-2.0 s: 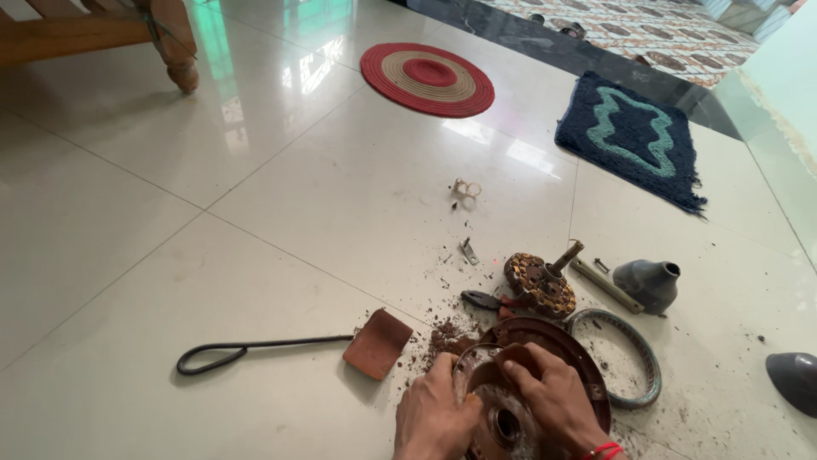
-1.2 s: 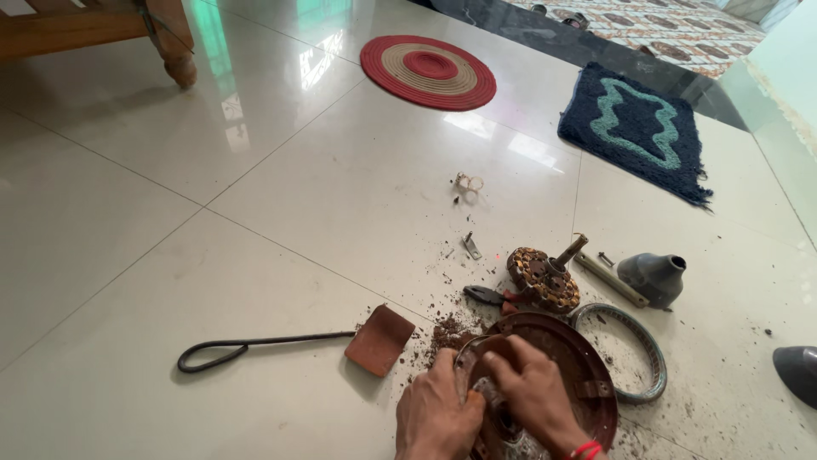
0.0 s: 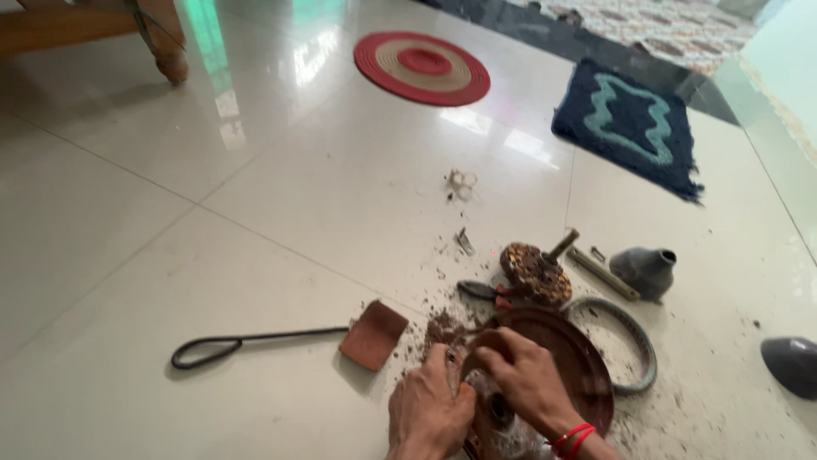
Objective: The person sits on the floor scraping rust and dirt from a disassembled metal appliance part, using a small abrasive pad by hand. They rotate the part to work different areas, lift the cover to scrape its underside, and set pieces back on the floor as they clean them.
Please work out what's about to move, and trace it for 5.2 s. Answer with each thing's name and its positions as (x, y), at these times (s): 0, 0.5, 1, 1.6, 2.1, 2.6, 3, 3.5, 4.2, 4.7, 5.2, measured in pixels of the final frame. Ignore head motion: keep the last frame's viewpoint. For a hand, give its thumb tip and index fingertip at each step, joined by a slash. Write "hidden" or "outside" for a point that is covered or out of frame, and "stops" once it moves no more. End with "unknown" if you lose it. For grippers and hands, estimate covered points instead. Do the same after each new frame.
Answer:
small sandpaper piece: (486, 341) (481, 343) (475, 352) (475, 342) (468, 353) (476, 337) (466, 349) (474, 340) (480, 337) stops
left hand: (466, 383)/(452, 364) (465, 382)/(451, 366) (468, 376)/(450, 365) (467, 375)/(456, 364) (464, 373)/(448, 357) (464, 379)/(453, 352) (466, 376)/(450, 357) (466, 375)/(454, 349) (458, 375)/(454, 355) (462, 377)/(442, 336) (460, 373)/(444, 337)
right hand: (485, 347)/(482, 341) (482, 354)/(474, 350) (474, 354)/(466, 349) (476, 352)/(470, 353) (467, 353)/(465, 352) (467, 351)/(457, 345) (467, 349)/(465, 345) (467, 354)/(459, 352) (476, 355)/(465, 351) (474, 350)/(472, 345) (475, 346)/(474, 347)

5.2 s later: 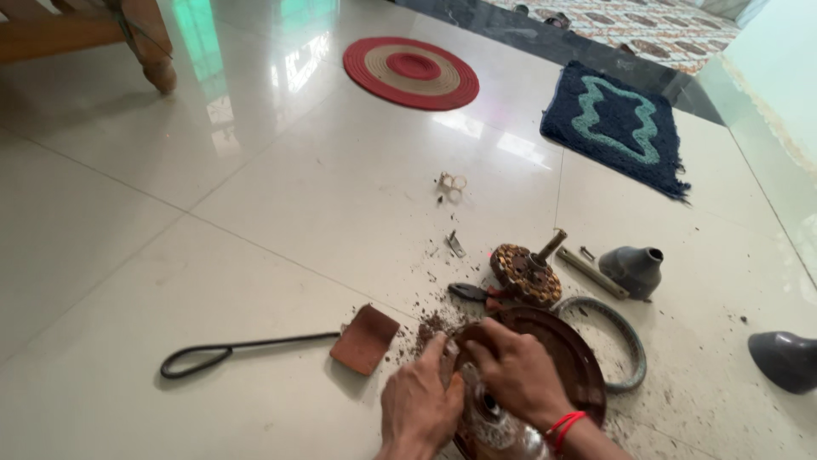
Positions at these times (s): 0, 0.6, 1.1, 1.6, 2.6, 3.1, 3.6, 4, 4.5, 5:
rusty silver-brown motor cover: (493, 402) (485, 408) (493, 397) (501, 404) (500, 414) (505, 412) (502, 411) (503, 411) (483, 382) (468, 366)
small sandpaper piece: (475, 336) (458, 348) (491, 336) (486, 333) (503, 337) (500, 338) (495, 340) (496, 339) (484, 352) (482, 357)
left hand: (454, 376)/(438, 340) (457, 377)/(431, 343) (443, 351)/(447, 367) (455, 363)/(437, 362) (460, 387)/(437, 377) (457, 383)/(443, 375) (462, 381)/(440, 375) (461, 385)/(444, 379) (442, 358)/(430, 353) (430, 363)/(409, 354)
right hand: (469, 348)/(468, 349) (459, 355)/(464, 350) (486, 343)/(489, 343) (485, 342)/(483, 340) (491, 344)/(494, 339) (492, 348)/(490, 345) (491, 350)/(488, 346) (493, 347)/(489, 347) (477, 358)/(475, 351) (484, 368)/(485, 357)

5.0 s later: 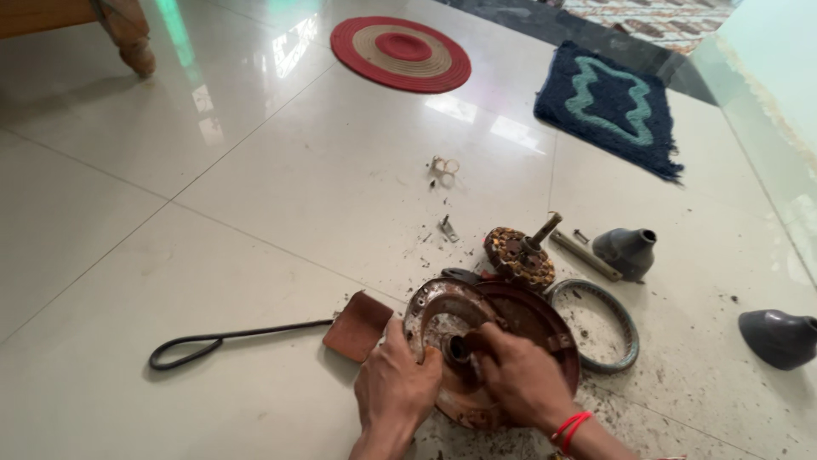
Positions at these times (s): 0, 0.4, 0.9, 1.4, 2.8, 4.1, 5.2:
rusty silver-brown motor cover: (462, 350) (467, 349) (463, 353) (464, 351) (410, 304) (509, 361) (360, 302)
dark brown round motor housing: (518, 345) (518, 345) (518, 345) (518, 345) (509, 351) (490, 394) (485, 387)
small sandpaper piece: (476, 341) (476, 335) (458, 339) (445, 340) (472, 379) hidden hidden
left hand: (425, 349)/(404, 340) (430, 352)/(407, 325) (429, 347)/(402, 318) (428, 351)/(408, 323) (365, 305)/(370, 311) (478, 364)/(500, 341) (328, 313)/(337, 320)
right hand: (479, 352)/(480, 341) (481, 337)/(479, 338) (463, 330)/(460, 326) (457, 338)/(453, 331) (481, 387)/(470, 374) (522, 365)/(513, 363) (509, 335)/(503, 311)

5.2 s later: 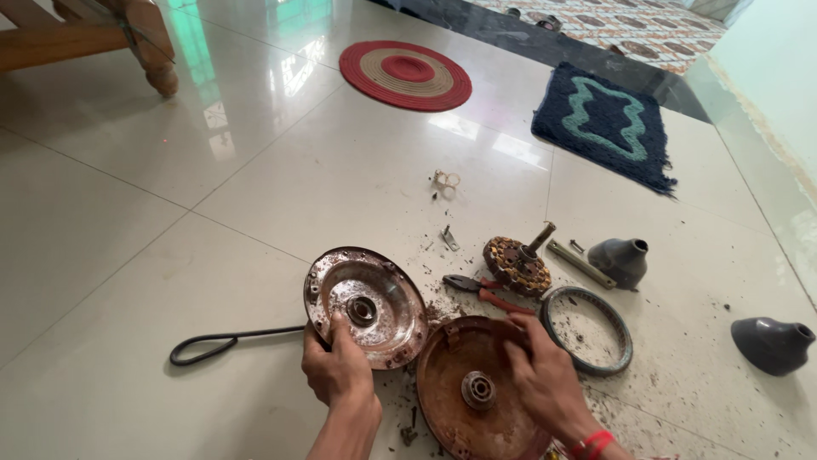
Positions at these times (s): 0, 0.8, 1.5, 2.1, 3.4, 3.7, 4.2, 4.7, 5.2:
rusty silver-brown motor cover: (365, 309) (346, 308) (345, 308) (338, 301) (431, 338) (426, 331) (432, 340) stops
dark brown round motor housing: (485, 390) (490, 342) (500, 345) (492, 329) (478, 383) stops
small sandpaper piece: hidden (386, 310) (385, 312) (379, 304) (450, 374) (444, 364) (447, 374) stops
left hand: (335, 319)/(343, 326) (319, 322)/(317, 327) (318, 321)/(326, 329) (297, 325)/(314, 333) (398, 312)/(393, 326) (399, 319)/(368, 304) (380, 265)/(348, 214) (379, 274)/(368, 222) (325, 207)/(324, 149)
right hand: (509, 342)/(503, 319) (498, 340)/(499, 342) (572, 335)/(548, 340) (496, 339)/(496, 334) (453, 434)/(457, 423) (483, 376)/(485, 361) (474, 300)/(468, 266) (512, 252)/(497, 207) (498, 243)/(473, 195)

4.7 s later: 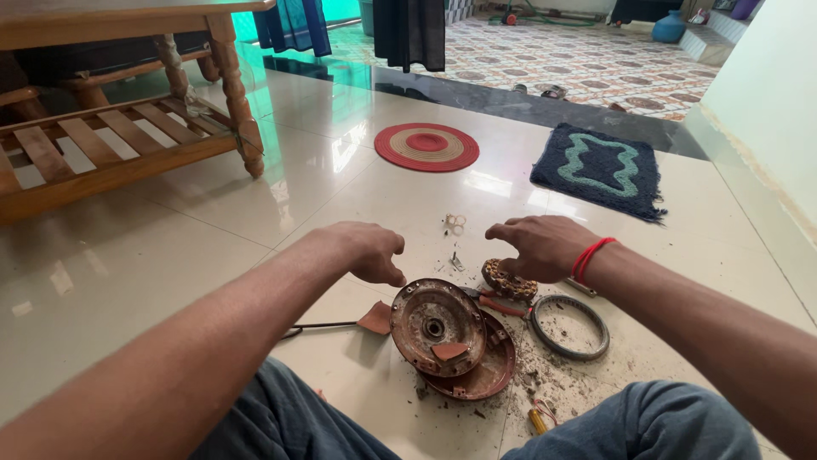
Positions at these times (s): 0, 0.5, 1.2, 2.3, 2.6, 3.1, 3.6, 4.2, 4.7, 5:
small sandpaper piece: (449, 350) (449, 350) (449, 350) (449, 350) (449, 350) (449, 350) (451, 371) (448, 345) (460, 352) (443, 387)
left hand: (400, 285)/(393, 251) (360, 234)/(359, 199) (402, 240)/(403, 214) (425, 289)/(422, 280) (410, 316)/(399, 316) (422, 372)/(415, 355) (412, 359)/(410, 361) (417, 361)/(425, 307) (412, 366)/(402, 348) (420, 345)/(423, 332)
right hand: (502, 266)/(490, 235) (485, 257)/(466, 225) (489, 258)/(466, 228) (471, 330)/(438, 291) (456, 342)/(434, 322) (471, 408)/(441, 353) (485, 418)/(469, 372) (485, 381)/(476, 373) (486, 400)/(478, 376) (485, 439)/(456, 406)

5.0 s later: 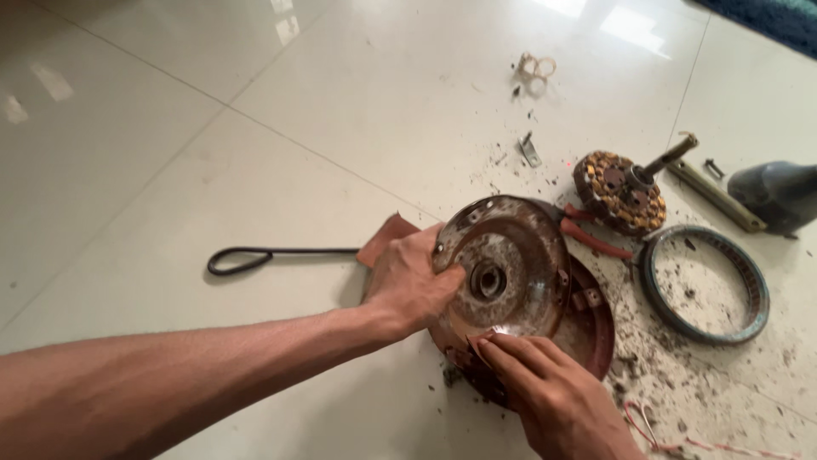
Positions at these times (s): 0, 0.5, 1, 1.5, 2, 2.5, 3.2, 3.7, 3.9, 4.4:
rusty silver-brown motor cover: (495, 281) (505, 281) (503, 277) (510, 278) (512, 274) (515, 273) (511, 272) stops
small sandpaper piece: (483, 345) (503, 335) (506, 333) (500, 328) (497, 311) (497, 312) (488, 319) (493, 303) (539, 286) (522, 316)
left hand: (453, 264)/(458, 241) (464, 266)/(460, 243) (457, 265)/(453, 242) (465, 267)/(465, 231) (467, 258)/(466, 237) (471, 260)/(473, 228) (466, 261)/(463, 230) (464, 259)/(463, 230) (464, 259)/(464, 234) (464, 254)/(464, 239)
right hand: (521, 381)/(491, 341) (528, 365)/(500, 340) (522, 367)/(500, 321) (517, 354)/(498, 320) (512, 344)/(493, 320) (514, 340)/(486, 312) (524, 348)/(495, 311) (514, 336)/(491, 308) (543, 324)/(521, 280) (534, 340)/(511, 299)

